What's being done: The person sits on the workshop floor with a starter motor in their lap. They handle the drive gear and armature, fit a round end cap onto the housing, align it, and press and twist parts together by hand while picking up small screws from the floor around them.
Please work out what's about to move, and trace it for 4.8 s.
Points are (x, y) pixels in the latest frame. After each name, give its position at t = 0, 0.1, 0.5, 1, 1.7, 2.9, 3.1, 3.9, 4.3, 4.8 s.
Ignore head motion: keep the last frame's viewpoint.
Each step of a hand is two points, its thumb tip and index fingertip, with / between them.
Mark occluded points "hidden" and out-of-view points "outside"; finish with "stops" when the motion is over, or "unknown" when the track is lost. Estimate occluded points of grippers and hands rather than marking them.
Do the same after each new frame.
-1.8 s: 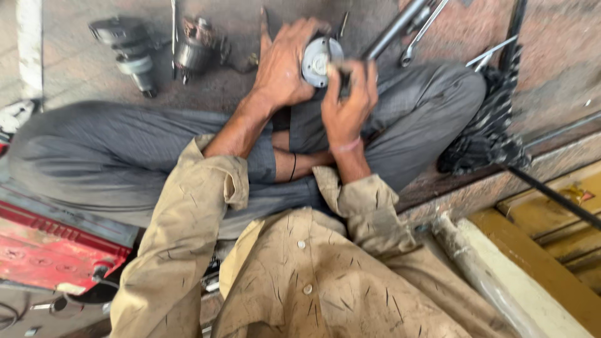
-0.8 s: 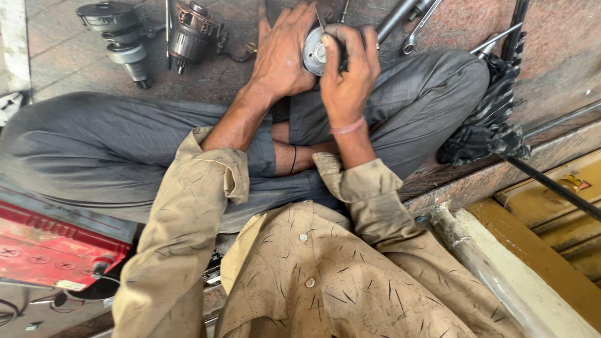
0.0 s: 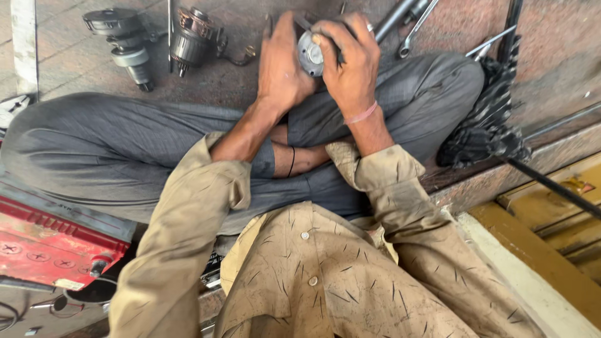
folded brown sandpaper strip: (305, 25) (312, 26) (313, 30) (326, 46) (309, 20) (314, 30) (307, 35) (306, 42) (318, 50) (289, 61)
left hand: (314, 57)/(308, 17) (321, 56)/(312, 25) (316, 63)/(318, 30) (312, 71)/(323, 32) (311, 53)/(307, 13) (320, 61)/(307, 21) (315, 57)/(310, 26) (313, 66)/(322, 31) (312, 70)/(325, 32) (307, 72)/(322, 26)
right hand: (319, 35)/(321, 26) (326, 40)/(329, 33) (326, 45)/(330, 38) (333, 57)/(336, 52) (323, 37)/(326, 31) (329, 47)/(331, 39) (321, 47)/(323, 38) (325, 51)/(324, 39) (335, 59)/(331, 49) (307, 63)/(303, 54)

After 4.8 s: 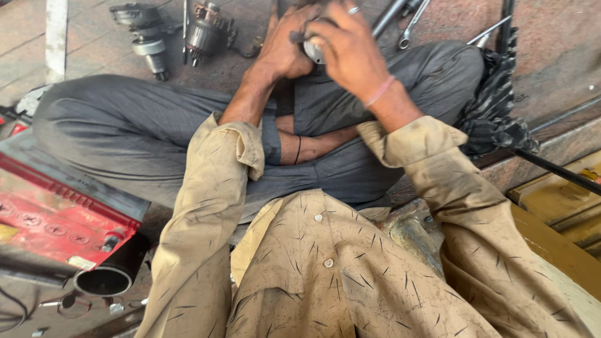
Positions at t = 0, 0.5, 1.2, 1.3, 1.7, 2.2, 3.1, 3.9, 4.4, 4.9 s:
round silver end cap: (315, 49) (325, 40) (362, 36) (359, 30) (348, 21) (333, 12) (347, 34) (368, 32) stops
black cylindrical motor housing: hidden hidden (356, 26) (352, 22) (335, 21) (327, 7) (325, 69) (325, 68) outside outside
folded brown sandpaper strip: (299, 38) (342, 57) (398, 44) (395, 45) (384, 49) (426, 44) (454, 24) stops
left hand: (315, 57)/(329, 12) (318, 55)/(330, 14) (366, 51)/outside (363, 45)/outside (352, 42)/outside (353, 42)/outside (341, 62)/(334, 44) (350, 76)/(333, 50) (319, 12)/outside (300, 19)/outside
right hand: (316, 39)/(312, 29) (346, 56)/(346, 46) (405, 11)/outside (403, 10)/outside (389, 22)/(393, 16) (423, 11)/(434, 11) (365, 44)/(345, 25) (397, 17)/(378, 12) (405, 13)/(386, 5) (403, 12)/(383, 10)

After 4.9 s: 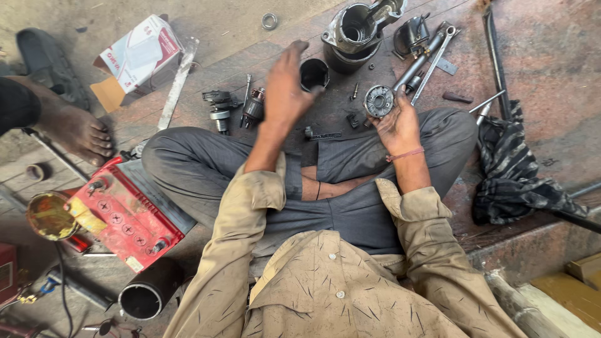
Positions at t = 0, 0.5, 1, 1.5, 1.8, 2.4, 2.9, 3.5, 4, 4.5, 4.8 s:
round silver end cap: (379, 101) (379, 101) (379, 101) (378, 98) (371, 95) (359, 105) (360, 106) (372, 103) (349, 111) stops
armature with brush holder and lead: (254, 108) (261, 103) (262, 101) (289, 120) (328, 134) (335, 120) (334, 118) (341, 124) stops
left hand: (318, 91)/(298, 47) (267, 117)/(254, 86) (266, 113)/(252, 94) (290, 131)/(298, 104) (311, 107)/(344, 119) (355, 128)/(344, 104) (348, 117)/(339, 100) (336, 104)/(341, 104) (334, 106)/(341, 102) (334, 106)/(342, 100) (335, 106)/(343, 97)
right hand: (403, 87)/(388, 87) (401, 89)/(386, 87) (401, 88)/(387, 88) (403, 88)/(381, 83) (393, 89)/(373, 80) (367, 108)/(354, 88) (370, 115)/(357, 88) (393, 105)/(369, 83) (356, 133)/(347, 95) stops

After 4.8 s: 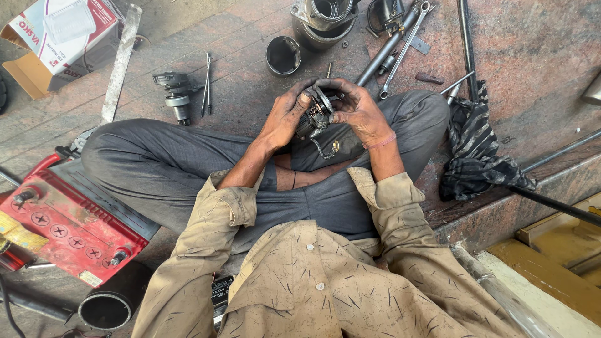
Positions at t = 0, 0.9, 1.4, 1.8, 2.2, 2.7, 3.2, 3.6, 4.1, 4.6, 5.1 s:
round silver end cap: (322, 100) (321, 105) (320, 106) (321, 112) (322, 121) (310, 193) (294, 153) (309, 155) (339, 170) (353, 185) (358, 191)
armature with brush holder and lead: (311, 115) (310, 119) (309, 122) (307, 127) (308, 136) (293, 178) (291, 183) (309, 178) (335, 206) (347, 212) (352, 218)
left hand: (307, 94)/(315, 81) (308, 93)/(321, 84) (310, 99)/(320, 85) (309, 96)/(325, 104) (312, 118)/(324, 100) (295, 213)/(325, 173) (274, 155)/(309, 133) (290, 145)/(320, 143) (315, 223)/(320, 157) (323, 212)/(348, 184) (329, 211)/(350, 187)
right hand: (330, 123)/(320, 84) (334, 119)/(317, 91) (330, 122)/(318, 92) (326, 128)/(317, 96) (318, 147)/(317, 108) (311, 222)/(331, 154) (304, 207)/(309, 165) (343, 198)/(323, 160) (408, 202)/(355, 176) (428, 211)/(370, 186) (425, 212)/(371, 187)

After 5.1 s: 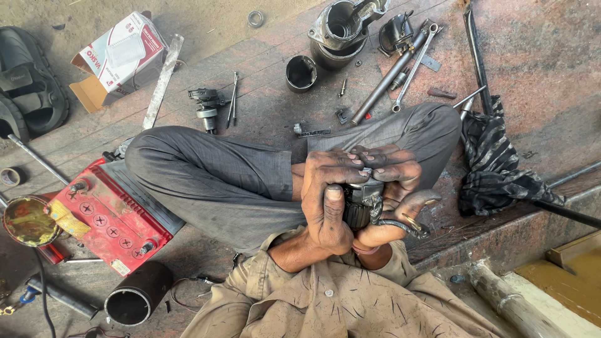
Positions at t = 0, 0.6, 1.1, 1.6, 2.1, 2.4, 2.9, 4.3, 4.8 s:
round silver end cap: (362, 178) (330, 238) (332, 277) (331, 238) (326, 204) (308, 183) (298, 152) (314, 166) (314, 162)
armature with brush holder and lead: (358, 204) (331, 273) hidden hidden hidden hidden hidden (302, 171) (305, 167)
left hand: (334, 192)/(355, 174) (299, 251)/(340, 202) (310, 292)/(385, 236) (329, 268)/(339, 221) (321, 228)/(340, 185) (306, 206)/(316, 162) (298, 168)/(300, 132) (321, 188)/(320, 145) (324, 180)/(321, 139)
right hand: (428, 200)/(377, 178) (365, 289)/(343, 255) (379, 302)/(363, 261) (386, 221)/(382, 188) (397, 105)/(390, 99) (382, 93)/(380, 91) (338, 100)/(339, 90) (318, 165)/(322, 154) (323, 157)/(326, 149)

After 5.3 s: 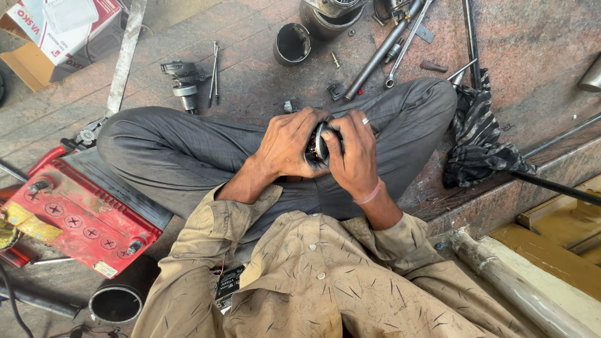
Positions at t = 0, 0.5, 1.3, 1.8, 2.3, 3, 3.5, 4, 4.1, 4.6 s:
round silver end cap: (321, 142) (322, 137) (321, 133) (319, 132) (286, 92) (311, 128) (315, 134) (319, 142) (320, 141) (322, 146)
armature with brush holder and lead: (311, 148) (312, 144) (311, 139) (310, 137) (272, 106) (301, 141) (299, 145) (300, 144) (300, 144) (307, 147)
small black-handled screwdriver: (310, 109) (310, 109) (310, 109) (310, 109) (310, 109) hidden hidden (341, 94) (361, 101) (351, 137)
left hand: (331, 157)/(326, 115) (331, 156)/(326, 114) (327, 150)/(323, 108) (328, 149)/(323, 108) (299, 105)/(286, 74) (315, 146)/(317, 109) (318, 154)/(321, 118) (321, 162)/(327, 127) (323, 162)/(327, 127) (328, 171)/(330, 130)
right hand: (322, 131)/(333, 129) (326, 132)/(332, 125) (329, 128)/(333, 121) (328, 126)/(332, 119) (345, 94)/(345, 87) (299, 120)/(298, 109) (293, 130)/(285, 109) (337, 96)/(340, 89) (352, 102)/(353, 95) (340, 144)/(340, 128)

